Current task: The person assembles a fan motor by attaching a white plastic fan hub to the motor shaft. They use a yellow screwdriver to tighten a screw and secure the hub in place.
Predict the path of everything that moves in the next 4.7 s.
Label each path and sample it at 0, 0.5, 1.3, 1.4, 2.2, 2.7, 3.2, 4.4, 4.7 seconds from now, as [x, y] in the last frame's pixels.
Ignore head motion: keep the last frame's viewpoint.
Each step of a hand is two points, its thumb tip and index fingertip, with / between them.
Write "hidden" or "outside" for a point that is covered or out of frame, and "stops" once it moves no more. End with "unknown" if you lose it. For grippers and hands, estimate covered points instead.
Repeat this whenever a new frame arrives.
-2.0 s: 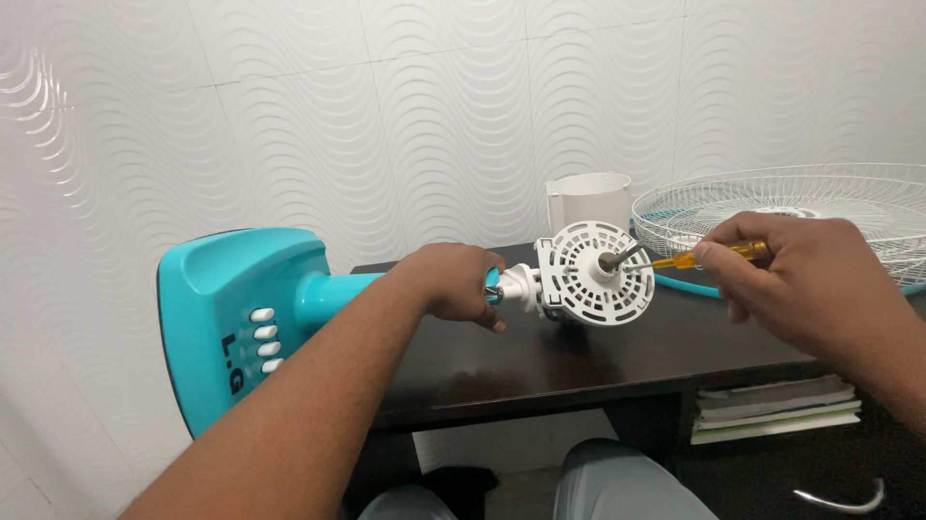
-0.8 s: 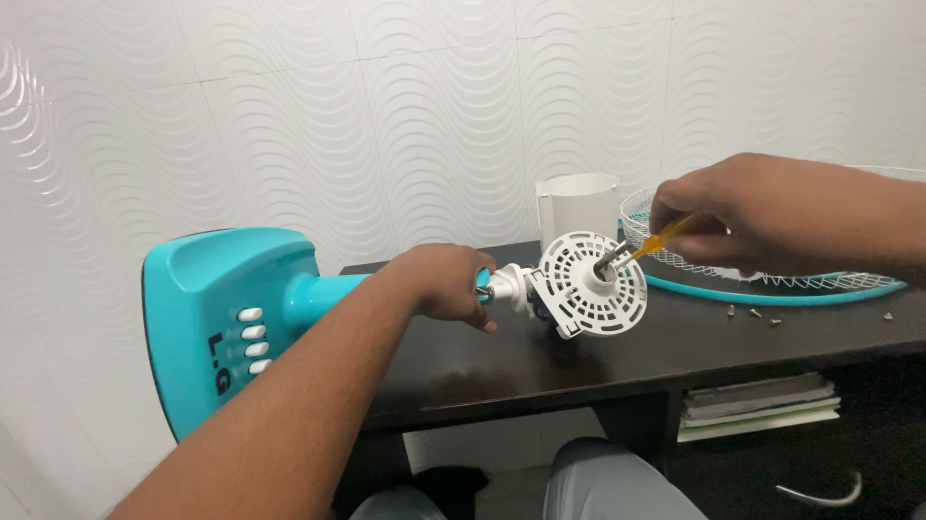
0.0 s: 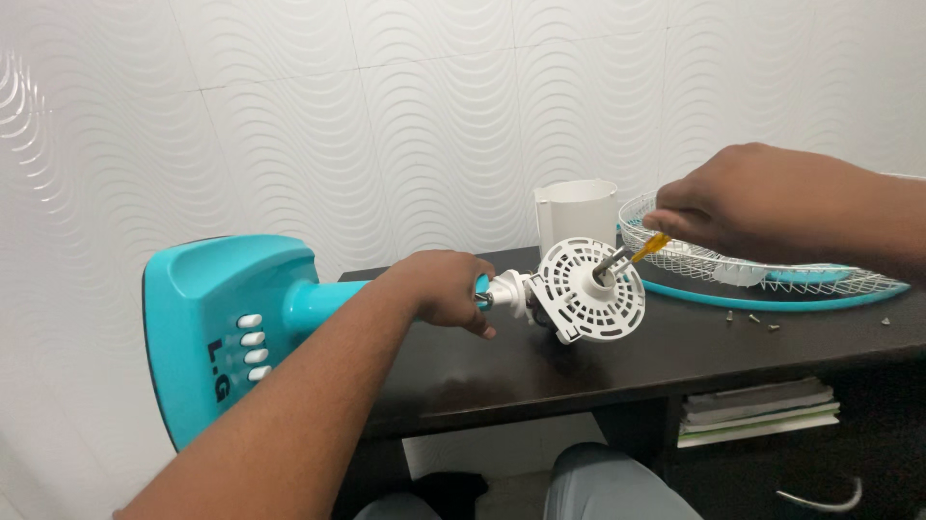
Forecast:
yellow screwdriver: [658, 241] [648, 244] [648, 256] [647, 256] [650, 263] [641, 262] [636, 262] [628, 266] [632, 273]
right hand: [658, 238]/[683, 230] [658, 239]/[672, 230] [649, 261]/[659, 249] [667, 251]/[688, 258] [651, 287]/[636, 261] [650, 270]/[665, 276] [650, 286]/[648, 273] [684, 271]/[635, 257] [639, 282]/[642, 273]

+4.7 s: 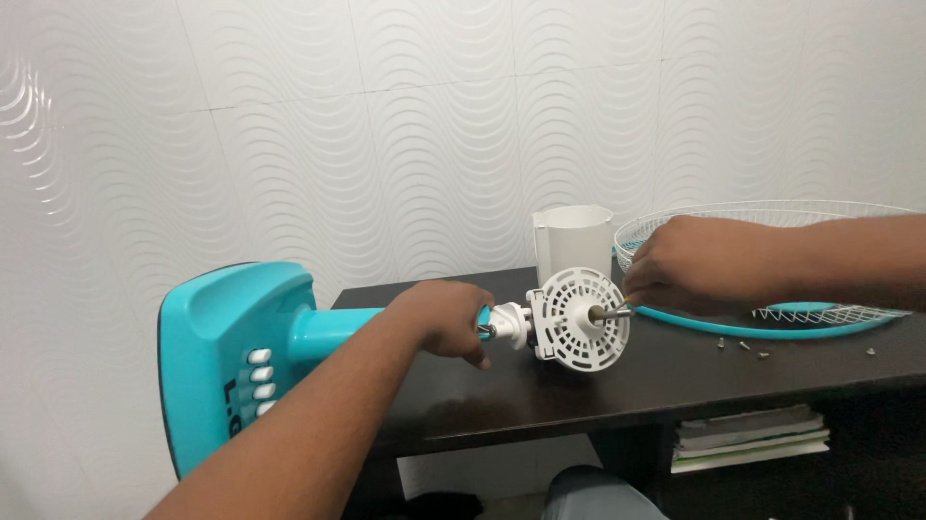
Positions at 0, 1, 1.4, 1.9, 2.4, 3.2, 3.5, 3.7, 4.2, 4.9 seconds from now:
yellow screwdriver: [628, 302] [673, 357] [639, 356] [652, 365] stops
small metal screw: [764, 354] [764, 354] [764, 354] [764, 354] [762, 359] hidden hidden hidden hidden [750, 401]
right hand: [633, 314]/[636, 304] [679, 365]/[678, 348] [631, 369]/[651, 351] [776, 346]/[795, 347] [759, 369]/[788, 369] [784, 359]/[796, 370] [780, 367]/[792, 374] [777, 379]/[787, 386] [775, 391]/[782, 392] [758, 401]/[767, 409]

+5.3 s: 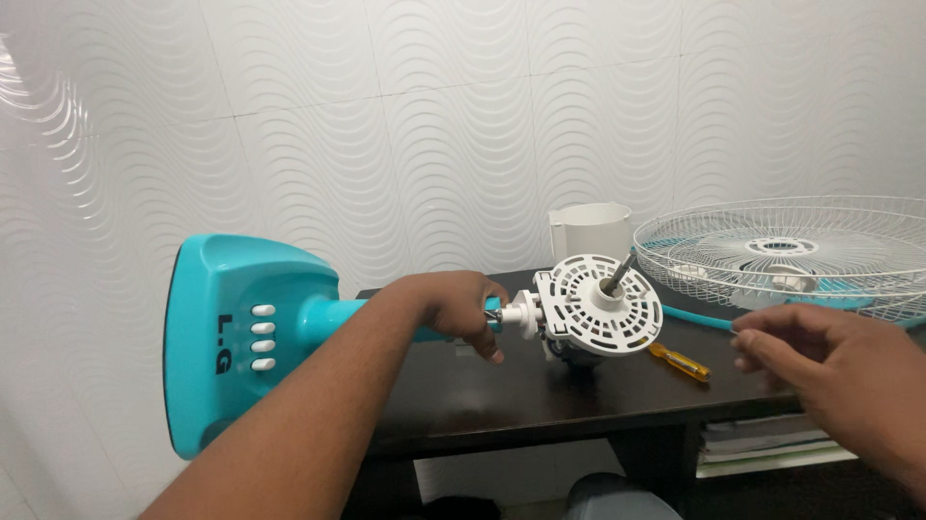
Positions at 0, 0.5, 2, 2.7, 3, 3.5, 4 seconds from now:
small metal screw: [734, 332] [609, 309] [613, 324] [609, 320] hidden hidden hidden
right hand: [748, 342]/[748, 344] [613, 321]/[611, 314] [614, 334]/[630, 329] [612, 330]/[615, 318] [609, 326]/[639, 326] [586, 345]/[629, 269] [616, 306]/[610, 298]

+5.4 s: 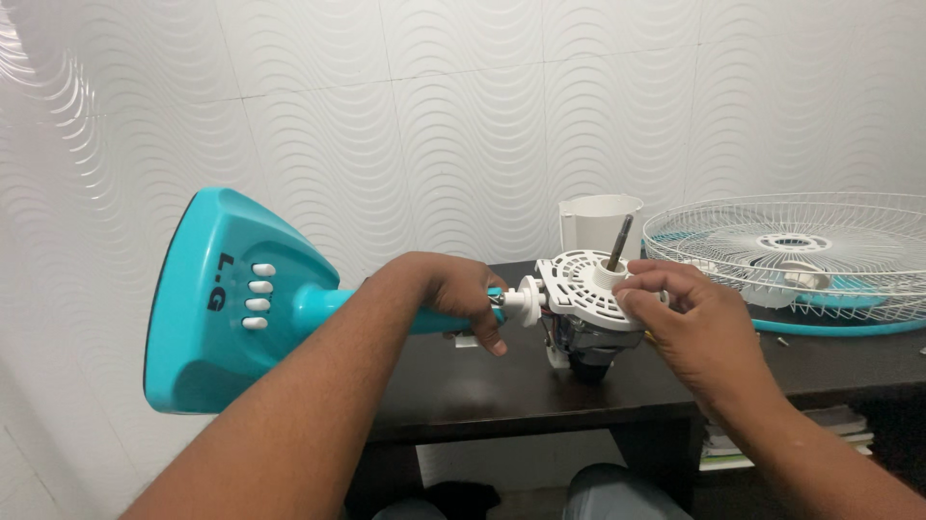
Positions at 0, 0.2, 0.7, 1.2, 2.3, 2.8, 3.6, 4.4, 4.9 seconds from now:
yellow screwdriver: [664, 345] [664, 345] [664, 345] [716, 271] [667, 217] [645, 218] [646, 219] [638, 220] [679, 207]
right hand: [626, 297]/[618, 298] [618, 296]/[621, 302] [684, 334]/[705, 304] [719, 277]/[730, 286] [672, 211]/[671, 164] [640, 184]/[621, 165] [638, 189]/[626, 170] [627, 188]/[623, 180] [704, 142]/[682, 147]

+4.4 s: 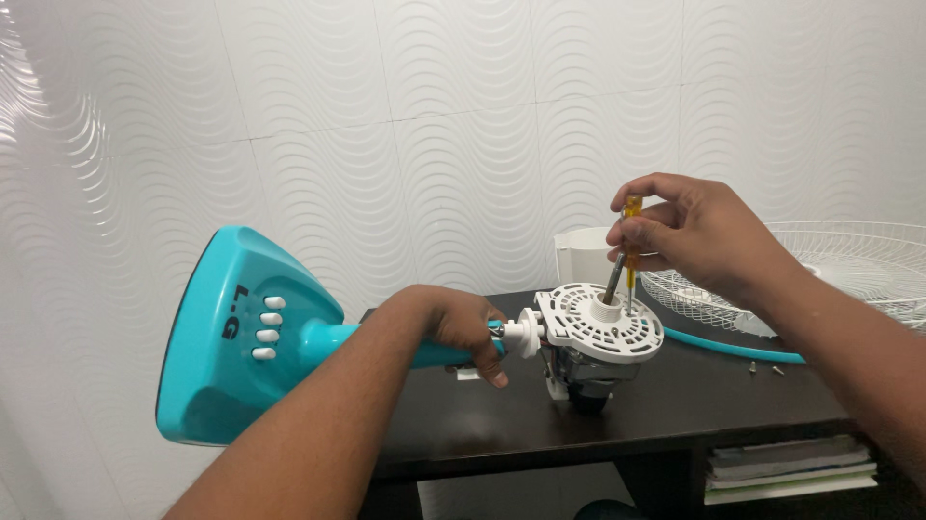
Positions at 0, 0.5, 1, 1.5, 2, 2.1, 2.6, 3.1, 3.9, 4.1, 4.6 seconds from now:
yellow screwdriver: [632, 253] [671, 241] [648, 265] [642, 267] [637, 260] [642, 268] [628, 267] stops
right hand: [622, 221]/[618, 212] [693, 179]/[673, 182] [661, 217]/[653, 202] [655, 216]/[645, 206] [632, 219]/[634, 213] [633, 220]/[641, 226] [623, 224]/[623, 213] [618, 231]/[621, 221] [626, 221]/[626, 204] [620, 227]/[618, 210] [619, 231]/[617, 214]

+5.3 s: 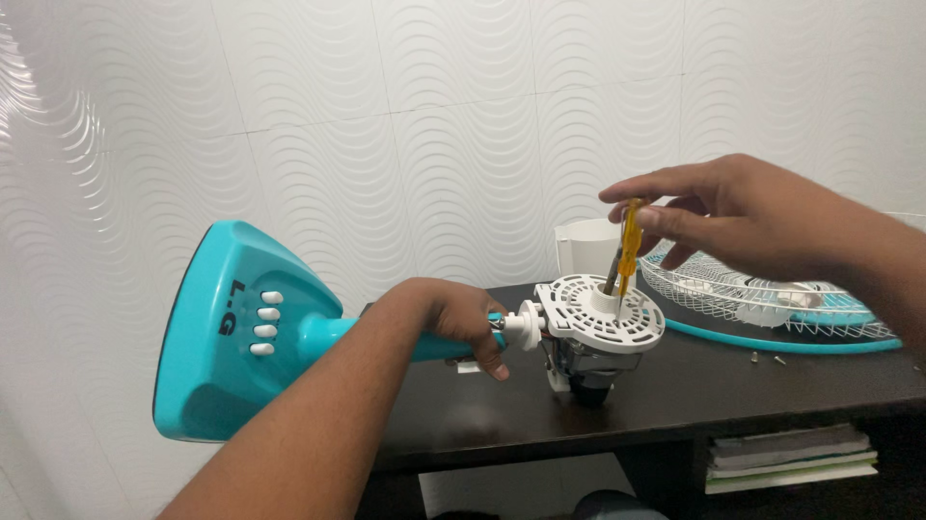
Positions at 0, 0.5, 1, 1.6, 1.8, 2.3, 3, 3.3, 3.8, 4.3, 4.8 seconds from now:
teal table fan body with motor and white hub: [331, 335] [331, 338] [347, 340] [362, 349] [363, 348] [360, 351] stops
yellow screwdriver: [628, 257] [636, 257] [681, 328] [668, 387] [663, 391] [655, 393] stops
left hand: [499, 382]/[503, 351] [499, 384]/[502, 351] [503, 384]/[503, 342] [496, 369]/[507, 333] [495, 368]/[507, 331] [492, 368]/[503, 334] stops
right hand: [634, 217]/[614, 202] [638, 232]/[647, 229] [708, 346]/[677, 324] [683, 392]/[686, 408] [667, 398]/[671, 406] [659, 402]/[664, 434] [661, 414]/[662, 394] [667, 421]/[658, 392] [660, 413]/[650, 388] [663, 417]/[655, 390] [664, 418]/[658, 391]

